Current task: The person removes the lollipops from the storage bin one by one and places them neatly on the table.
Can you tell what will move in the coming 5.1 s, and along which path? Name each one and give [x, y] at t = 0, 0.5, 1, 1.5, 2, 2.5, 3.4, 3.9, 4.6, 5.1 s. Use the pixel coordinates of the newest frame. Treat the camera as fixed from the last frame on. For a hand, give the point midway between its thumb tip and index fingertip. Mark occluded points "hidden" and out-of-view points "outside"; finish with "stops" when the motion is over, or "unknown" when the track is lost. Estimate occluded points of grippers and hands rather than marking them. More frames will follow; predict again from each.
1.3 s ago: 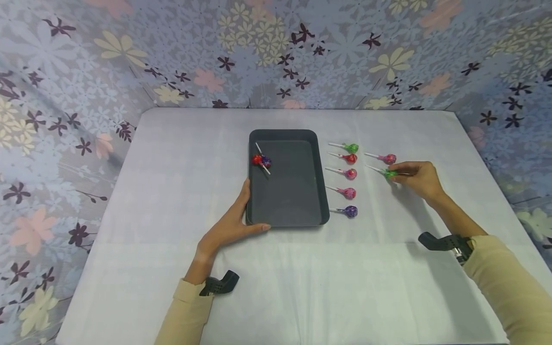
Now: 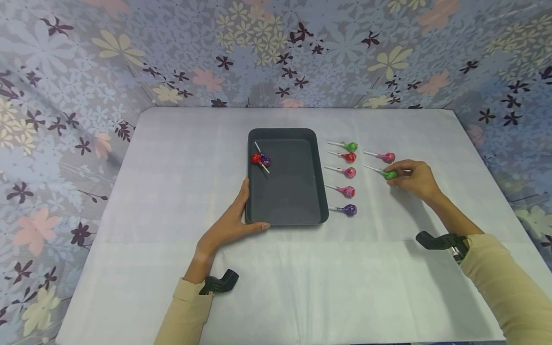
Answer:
purple lollipop: [265, 159] [265, 159] [265, 159] [265, 159] [265, 159] [265, 159] [265, 159] [272, 160] [289, 169] [307, 174]
right hand: [393, 176] [394, 173] [395, 171] [371, 152] [316, 147] [284, 156] [273, 160] [281, 162] [298, 170] [316, 176]

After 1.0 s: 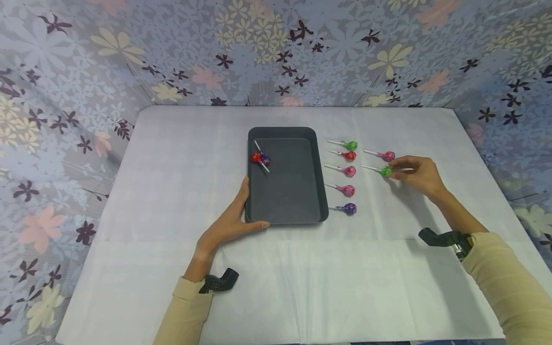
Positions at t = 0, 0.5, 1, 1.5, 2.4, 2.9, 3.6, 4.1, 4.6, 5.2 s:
purple lollipop: [265, 158] [265, 158] [265, 158] [265, 158] [265, 158] [272, 159] [289, 169] [307, 173] [349, 174] [382, 184]
right hand: [394, 169] [371, 151] [316, 146] [283, 155] [273, 159] [280, 161] [298, 169] [316, 175] [357, 175] [390, 183]

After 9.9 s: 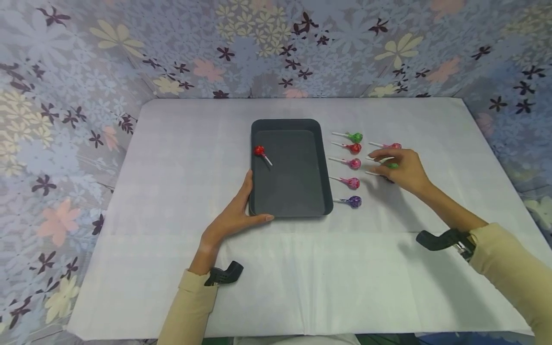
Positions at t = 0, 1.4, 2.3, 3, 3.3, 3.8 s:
red lollipop: [260, 151] [257, 153] [271, 156] [281, 156] [300, 154] [342, 166]
right hand: [374, 163] [270, 151] [279, 156] [288, 158] [306, 157] [349, 167]

